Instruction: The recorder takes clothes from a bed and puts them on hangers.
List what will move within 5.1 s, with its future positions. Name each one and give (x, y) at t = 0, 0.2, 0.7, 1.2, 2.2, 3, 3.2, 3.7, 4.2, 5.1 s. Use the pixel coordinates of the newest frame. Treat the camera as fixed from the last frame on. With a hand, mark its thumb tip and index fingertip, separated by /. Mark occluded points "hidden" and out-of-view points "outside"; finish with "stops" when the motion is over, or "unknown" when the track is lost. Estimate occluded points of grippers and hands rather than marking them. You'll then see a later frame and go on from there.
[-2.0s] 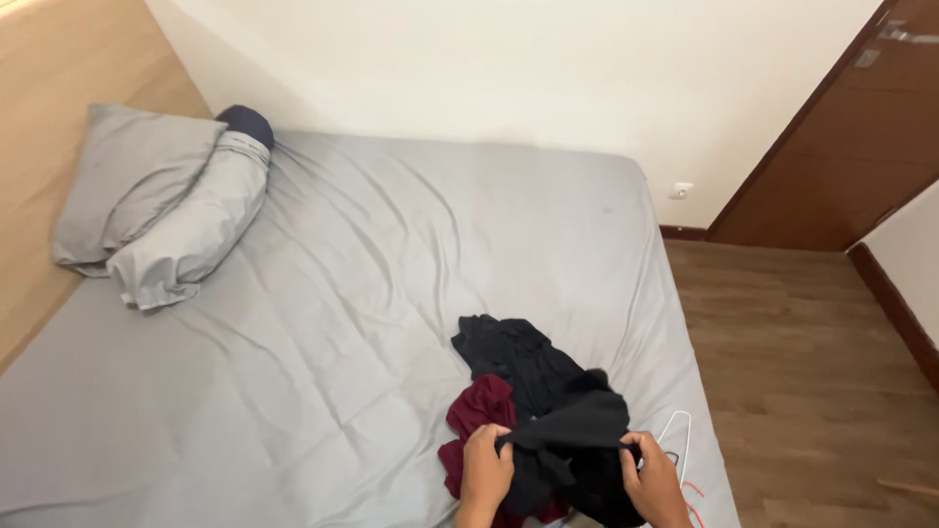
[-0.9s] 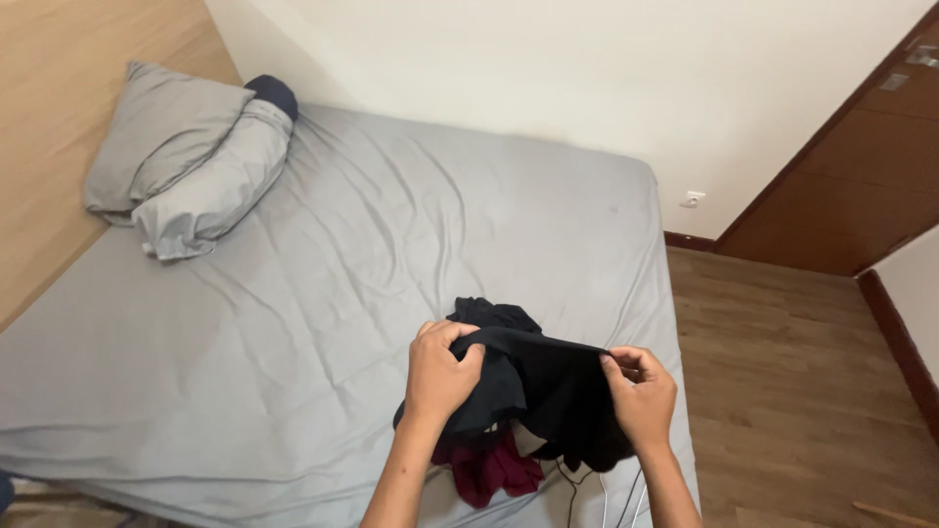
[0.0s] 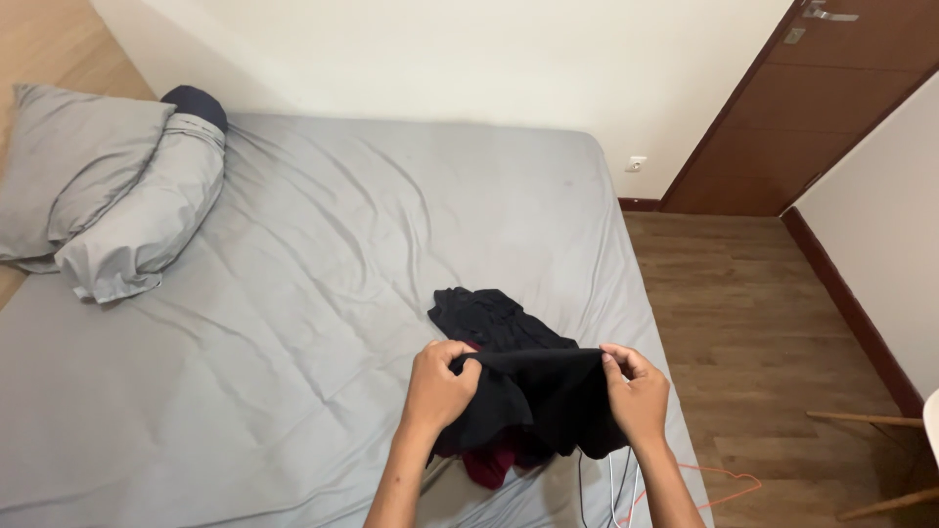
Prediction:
black shirt with white stripes: (531, 399) (528, 412) (525, 436) (501, 446) (531, 419) (548, 407) (542, 417) (538, 420) (520, 428) (530, 422)
left hand: (472, 360)/(474, 356) (473, 378)/(472, 373) (509, 404)/(493, 404) (508, 389)/(495, 388) (506, 412)/(491, 411) (516, 389)/(510, 383) (532, 388)/(527, 382) (530, 371)/(523, 366) (524, 375)/(516, 370) (484, 419)/(476, 421)
right hand: (608, 356)/(605, 346) (603, 366)/(599, 355) (580, 376)/(577, 366) (530, 390)/(517, 384) (580, 349)/(567, 353) (635, 331)/(618, 333) (610, 335)/(596, 334) (593, 346)/(566, 320) (548, 366)/(539, 347) (602, 349)/(594, 331)

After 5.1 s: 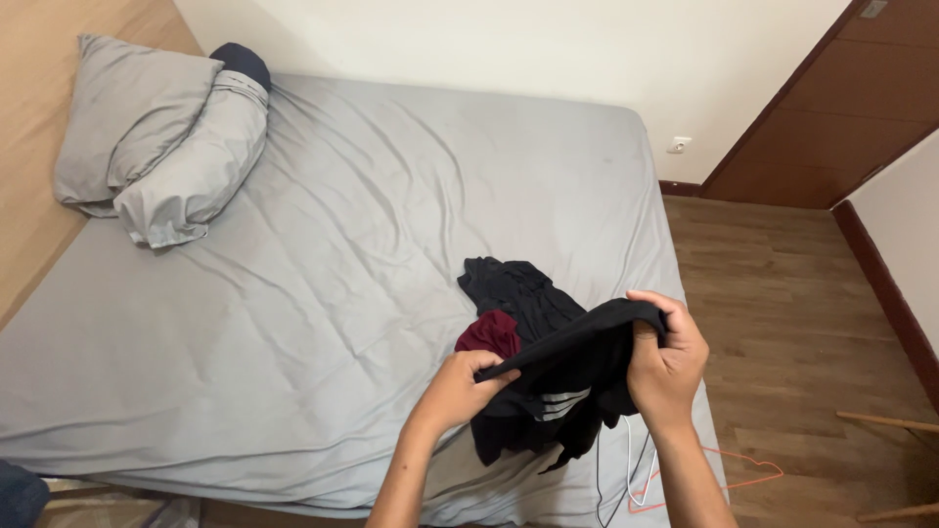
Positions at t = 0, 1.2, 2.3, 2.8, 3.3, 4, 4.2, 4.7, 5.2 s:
black shirt with white stripes: (560, 381) (574, 386) (548, 417) (554, 413) (582, 395) (580, 399) (577, 402) (571, 419) (595, 397)
left hand: (515, 376)/(505, 378) (528, 360)/(504, 380) (576, 364)/(572, 356) (575, 373)/(560, 353) (564, 373)/(560, 378) (569, 357)/(569, 364) (569, 355)/(568, 365) (575, 367)/(565, 382) (565, 385)/(567, 379)
right hand: (641, 314)/(633, 296) (696, 322)/(704, 304) (586, 366)/(583, 345) (602, 348)/(598, 340) (658, 328)/(656, 318) (630, 342)/(626, 331) (622, 348)/(609, 333) (594, 359)/(596, 355) (642, 339)/(643, 341)

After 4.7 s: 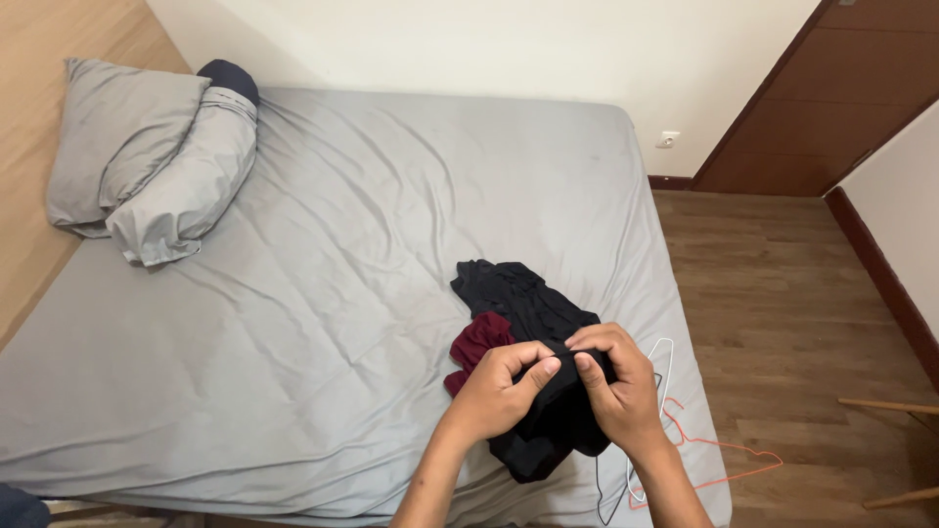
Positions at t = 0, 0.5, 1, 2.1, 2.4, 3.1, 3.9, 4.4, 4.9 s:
black shirt with white stripes: (555, 415) (579, 392) (579, 382) (534, 393) (532, 398) (523, 398) (547, 389) (500, 387) (490, 396)
left hand: (557, 363)/(548, 378) (550, 381)/(553, 376) (517, 337)/(527, 326) (489, 373)/(469, 380) (503, 385)/(491, 382) (489, 362)/(478, 335) (472, 377)/(451, 371) (434, 350)/(455, 327) (438, 386)/(454, 368)
right hand: (574, 354)/(577, 350) (619, 333)/(622, 334) (663, 320)/(663, 322) (636, 313)/(635, 325) (648, 318)/(643, 335) (615, 372)/(619, 369) (646, 319)/(651, 313) (617, 319)/(610, 314) (589, 328)/(583, 315)

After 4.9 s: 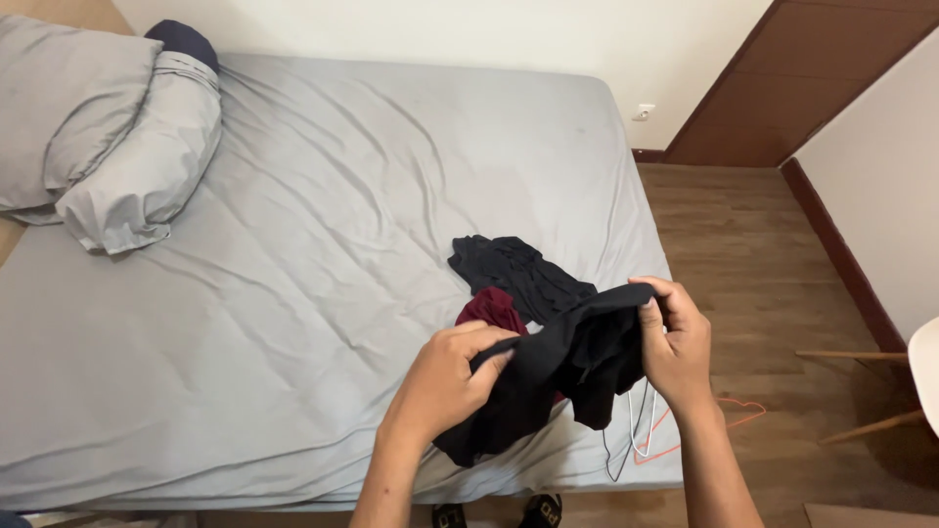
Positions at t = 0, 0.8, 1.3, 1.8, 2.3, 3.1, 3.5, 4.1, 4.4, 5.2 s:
black shirt with white stripes: (550, 367) (593, 400) (653, 420) (656, 439) (671, 444) (642, 429) (612, 425) (578, 420) (591, 408) (597, 389)
left hand: (502, 359)/(516, 341) (566, 377)/(559, 351) (609, 384)/(625, 352) (595, 382)/(611, 380) (615, 375)/(622, 374) (682, 419)/(623, 375) (569, 339)/(572, 365) (521, 320)/(544, 343) (547, 309)/(553, 335) (563, 338)/(555, 353)
right hand: (642, 294)/(634, 282) (666, 347)/(656, 336) (717, 372)/(702, 358) (697, 399)/(679, 387) (695, 397)/(680, 384) (666, 369)/(656, 363) (635, 378)/(629, 372) (592, 406)/(604, 366) (626, 371)/(630, 363) (633, 374)/(630, 354)

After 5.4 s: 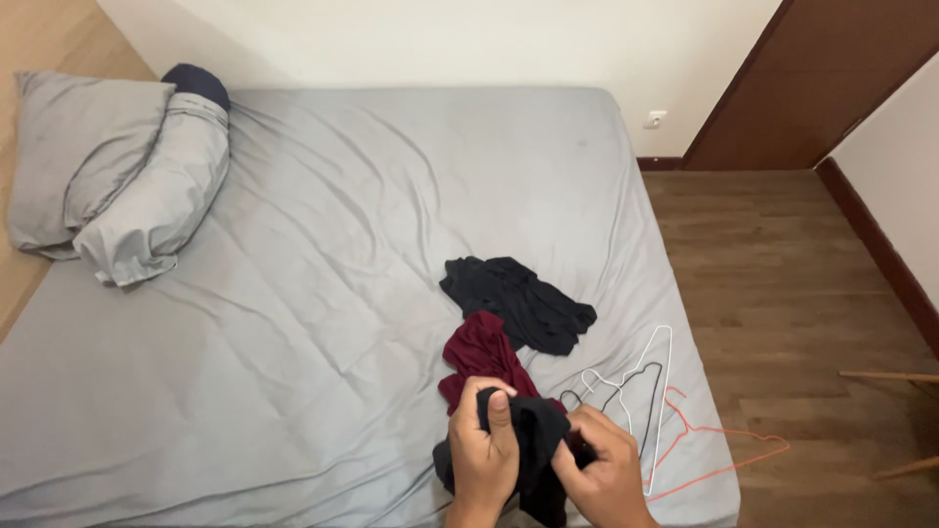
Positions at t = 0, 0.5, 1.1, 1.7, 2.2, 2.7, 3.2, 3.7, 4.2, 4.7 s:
black shirt with white stripes: (528, 447) (507, 431) (473, 419) (442, 445) (467, 463) (535, 482) (641, 517) (645, 512) (621, 469) (605, 469)
left hand: (502, 388)/(507, 395) (465, 372)/(473, 368) (435, 356)/(446, 345) (473, 376)/(451, 363) (477, 371)/(455, 346) (582, 411)/(556, 384) (660, 455)/(647, 423) (664, 440)/(647, 417) (648, 412)/(632, 391) (713, 461)/(701, 436)
right hand: (557, 440)/(556, 427) (543, 395)/(543, 385) (516, 369)/(515, 357) (471, 411)/(466, 393) (542, 410)/(521, 396) (727, 432)/(711, 416) (857, 461)/(840, 448) (874, 463)/(860, 449) (846, 448)/(835, 433) (839, 447)/(827, 430)

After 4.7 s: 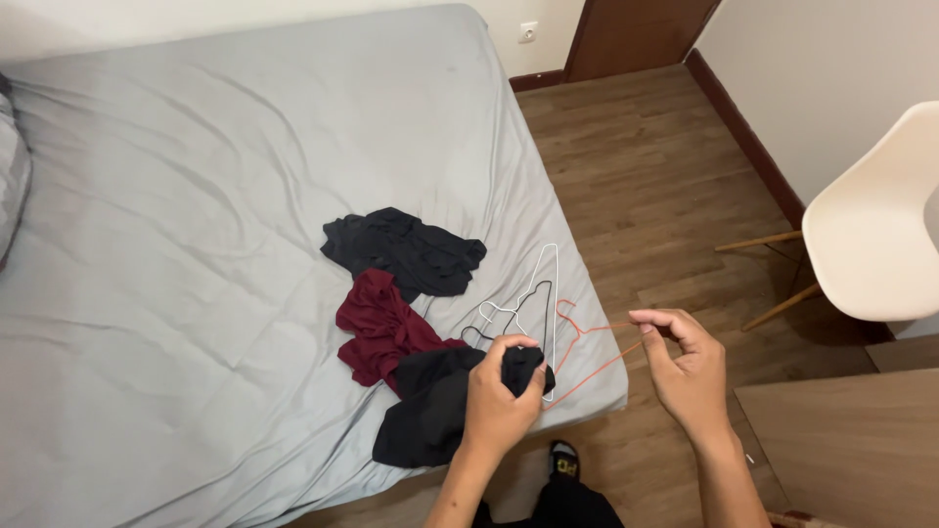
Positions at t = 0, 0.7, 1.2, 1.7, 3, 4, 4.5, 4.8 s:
black shirt with white stripes: (448, 399) (544, 368) (638, 365) (607, 350) (538, 335) (516, 355) stops
left hand: (543, 365)/(532, 345) (612, 317)/(597, 306) (681, 315)/(667, 300) (643, 324)/(629, 312) (592, 337)/(582, 329) (558, 327)/(548, 321) (547, 327)/(542, 318) (549, 330)/(543, 325)
right hand: (645, 324)/(635, 312) (723, 259)/(712, 253) (755, 246)/(743, 240) (705, 277)/(694, 271) (635, 327)/(629, 317) (570, 320)/(573, 317) (569, 324)/(573, 324) (569, 327)/(575, 328)

